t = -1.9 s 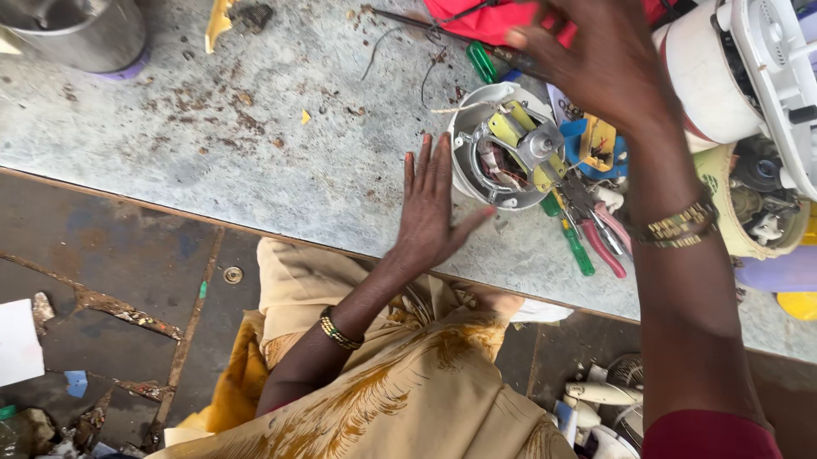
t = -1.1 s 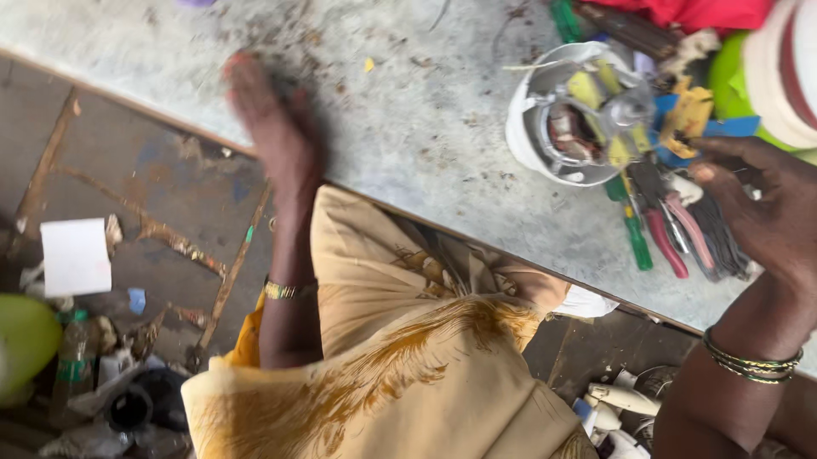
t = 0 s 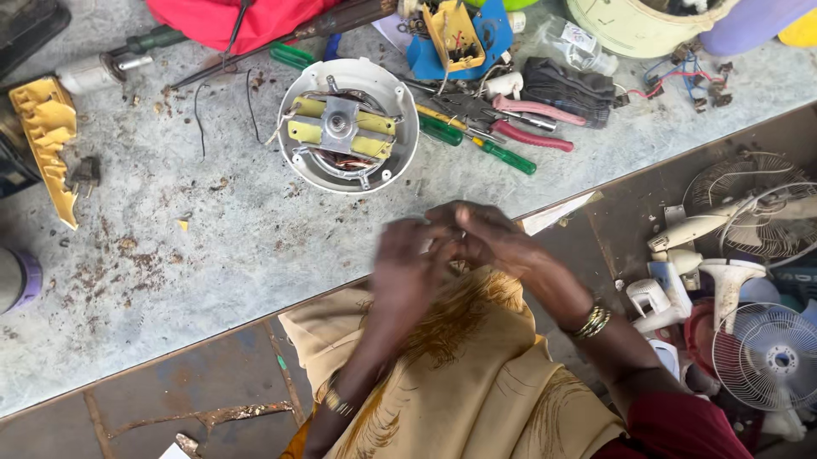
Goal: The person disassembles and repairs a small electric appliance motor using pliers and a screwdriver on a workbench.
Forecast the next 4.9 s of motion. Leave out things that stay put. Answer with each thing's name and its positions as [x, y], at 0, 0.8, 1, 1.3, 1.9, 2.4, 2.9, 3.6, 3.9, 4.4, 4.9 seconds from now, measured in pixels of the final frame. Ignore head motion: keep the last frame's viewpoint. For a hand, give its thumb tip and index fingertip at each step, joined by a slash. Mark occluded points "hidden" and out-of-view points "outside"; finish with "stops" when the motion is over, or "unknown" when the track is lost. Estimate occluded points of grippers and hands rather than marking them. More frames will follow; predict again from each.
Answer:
electric motor with yellow brush plates: [340, 129] [340, 129] [340, 129] [336, 113] [341, 117] [368, 83] [370, 119] [374, 153] [376, 156] [388, 162] [397, 179]
white plastic motor housing: [349, 125] [349, 125] [347, 125] [348, 109] [342, 124] [351, 126] [343, 149] [316, 159] stops
left hand: [446, 244]/[434, 230] [359, 214]/[338, 196] [354, 198]/[274, 165] [372, 189]/[256, 133] [324, 182]/[238, 139] [319, 180]/[249, 129] [329, 197]/[257, 130] [373, 192]/[331, 130] [378, 196]/[337, 138] [379, 208]/[340, 150] [395, 224]/[368, 173]
right hand: [464, 213]/[437, 217] [512, 95]/[501, 84] [411, 136]/[410, 108] [315, 159]/[312, 68] [320, 156]/[304, 85] [350, 78]/[350, 45] [359, 140]/[343, 89] [373, 168]/[357, 141] [374, 169]/[365, 149] [419, 149]/[417, 140] [404, 200]/[411, 178]

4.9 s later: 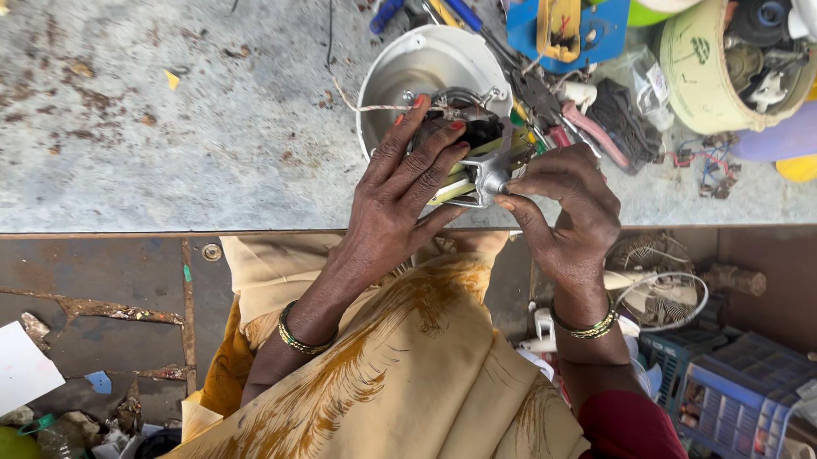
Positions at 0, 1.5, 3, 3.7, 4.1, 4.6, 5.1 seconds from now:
electric motor with yellow brush plates: [462, 156] [477, 173] [391, 141] [422, 145] [428, 141] [425, 136] [423, 134]
small green screwdriver with yellow collar: [536, 138] [536, 138] [535, 188] [544, 268] [546, 263] [549, 262] [552, 251]
left hand: [462, 215]/[466, 151] [473, 237]/[492, 184] [433, 171]/[405, 101] [468, 189]/[477, 152] [470, 193]/[480, 155] [469, 182]/[485, 153] [458, 164]/[491, 148]
right hand: [493, 199]/[519, 180] [514, 228]/[536, 212] [542, 203]/[538, 182] [547, 285]/[558, 245] [547, 279]/[555, 240] [571, 295]/[558, 243] [572, 295]/[556, 235]

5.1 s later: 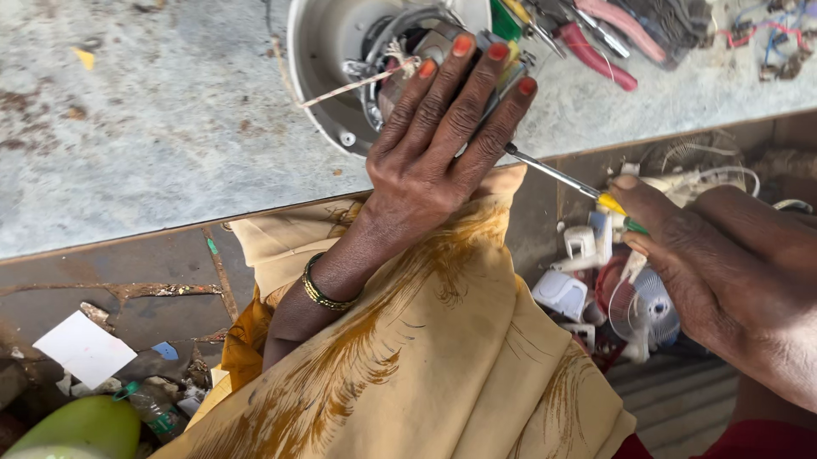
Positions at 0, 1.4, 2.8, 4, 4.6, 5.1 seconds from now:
electric motor with yellow brush plates: [440, 77] [441, 69] [438, 60] [356, 58] [381, 92] [393, 86]
small green screwdriver with yellow collar: [615, 208] [630, 176] [631, 159] [559, 68] [481, 78] [481, 78]
left hand: [486, 113]/[526, 85] [495, 85]/[545, 49] [508, 77]/[530, 36] [406, 80]/outside [432, 121]/[304, 65] [418, 137]/[358, 63]
right hand: [642, 256]/[620, 186] [648, 196]/[630, 154] [643, 184]/[631, 143] [556, 80]/[550, 56] [434, 157]/[452, 122] [454, 158]/[441, 143]

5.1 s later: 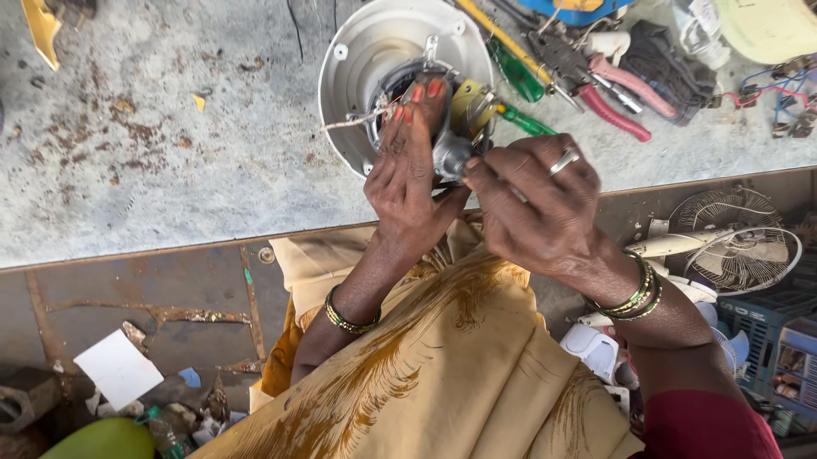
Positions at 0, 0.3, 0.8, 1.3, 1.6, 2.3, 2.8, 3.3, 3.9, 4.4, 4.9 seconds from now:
electric motor with yellow brush plates: [440, 125] [439, 127] [441, 124] [335, 127] [335, 117] [341, 99] [332, 84] [324, 117] [366, 112] [433, 127] [448, 127]
white plastic motor housing: [405, 89] [405, 89] [405, 89] [355, 118] [345, 106] [345, 106] [345, 106] [345, 106] [335, 108] [362, 99] [373, 99]
pink-handled pliers: [600, 85] [600, 85] [600, 85] [600, 85] [601, 97] outside outside hidden hidden hidden hidden
left hand: [455, 170]/[415, 106] [462, 157]/[409, 101] [467, 157]/[424, 99] [374, 123]/[217, 91] [374, 119]/[225, 76] [389, 107]/[233, 32] [392, 108]/[238, 18] [387, 133]/[233, 47] [432, 133]/[375, 68] [508, 117]/[521, 64] [523, 131]/[556, 84]
right hand: [488, 183]/[478, 169] [456, 190]/[488, 162] [482, 173]/[503, 162] [590, 139]/[609, 117] [592, 143]/[609, 126] outside outside unknown

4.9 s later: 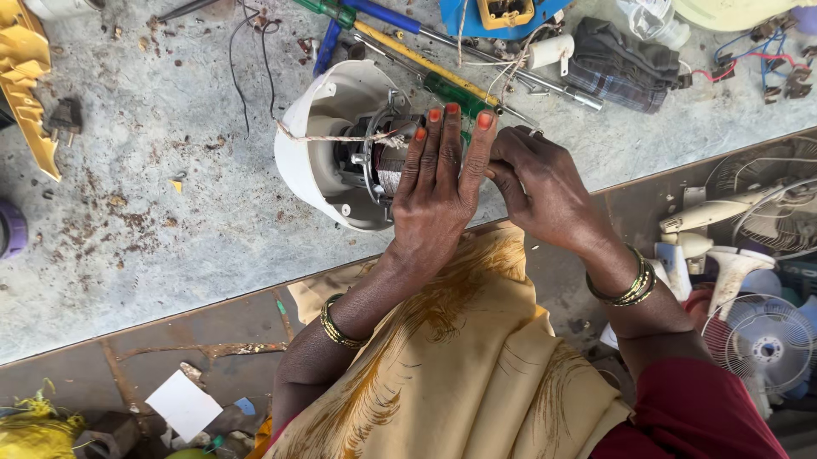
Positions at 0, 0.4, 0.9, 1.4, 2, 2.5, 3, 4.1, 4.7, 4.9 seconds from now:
electric motor with yellow brush plates: [406, 159] [407, 159] [410, 158] [425, 157] [452, 149] [483, 141] [395, 109] [325, 142] [317, 158] [333, 135]
white plastic motor housing: [342, 145] [345, 145] [351, 144] [362, 146] [376, 137] [404, 123] [322, 118] [308, 144] [308, 145] [308, 151]
left hand: [473, 151]/[481, 112] [470, 154]/[486, 115] [476, 152]/[489, 115] [490, 147]/[515, 124] [524, 135]/[530, 124] [552, 163]/[559, 132] [456, 75]/[477, 56] [357, 217]/[192, 150] [361, 224]/[239, 137] [361, 226]/[239, 137]
right hand: [488, 169]/[492, 157] [494, 174]/[494, 164] [500, 171]/[503, 161] [517, 169]/[514, 158] [537, 174]/[524, 158] [548, 167]/[536, 166] [514, 158]/[509, 147] [396, 173]/[378, 97] [364, 141]/[289, 139] [375, 136]/[303, 101]

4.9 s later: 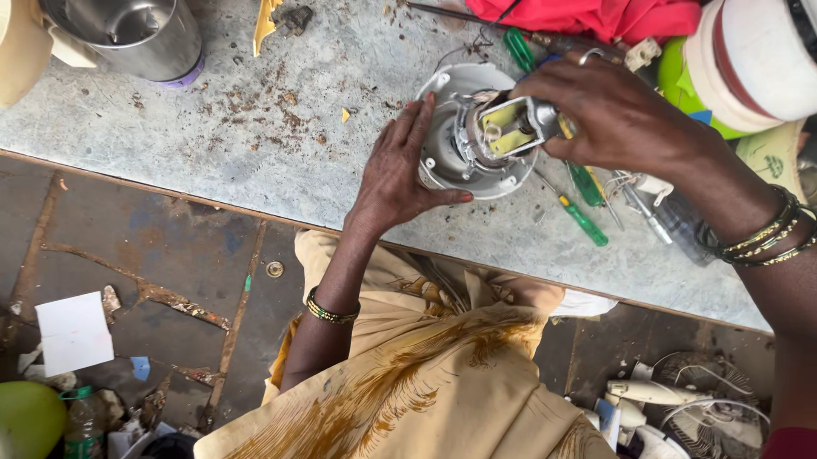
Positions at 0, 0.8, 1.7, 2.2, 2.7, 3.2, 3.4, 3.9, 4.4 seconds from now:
electric motor with yellow brush plates: [504, 129] [541, 129] [545, 217] [522, 218] [527, 215] [554, 191] [557, 189] [574, 167] [563, 160]
white plastic motor housing: [474, 131] [516, 153] [523, 188] [523, 188] [523, 188] [525, 186] [523, 186] [526, 174] [490, 172]
piece of white string: hidden hidden [488, 156] [571, 107] [546, 97] [531, 91] stops
left hand: [469, 209]/[429, 94] [481, 211]/[470, 116] [487, 153]/[488, 142] [578, 60]/[591, 42] unknown
right hand: [547, 143]/[519, 92] [567, 131]/[583, 75] [579, 261]/[584, 218] [563, 262]/[546, 227] [549, 266]/[553, 213] [541, 213]/[590, 171] [556, 210]/[602, 153] [590, 161]/[617, 127] [583, 159]/[599, 119]

